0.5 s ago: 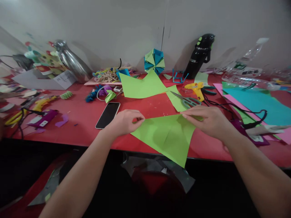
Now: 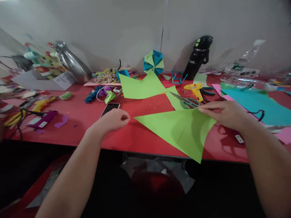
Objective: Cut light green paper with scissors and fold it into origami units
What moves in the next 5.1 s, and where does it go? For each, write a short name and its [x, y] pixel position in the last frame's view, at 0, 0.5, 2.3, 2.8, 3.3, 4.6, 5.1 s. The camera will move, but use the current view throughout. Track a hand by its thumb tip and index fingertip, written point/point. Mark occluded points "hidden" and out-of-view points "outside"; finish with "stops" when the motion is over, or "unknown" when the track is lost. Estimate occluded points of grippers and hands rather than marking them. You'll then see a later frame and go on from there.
light green pointed paper piece: [183, 130] [181, 129] [168, 108] [166, 119] [162, 123] [156, 120] [143, 110]
left hand: [128, 119]/[129, 123] [145, 117]/[145, 119] [147, 125]/[143, 125] [150, 121]/[150, 117] [147, 107]/[148, 107] [165, 123]/[174, 103] [168, 126]/[182, 112]

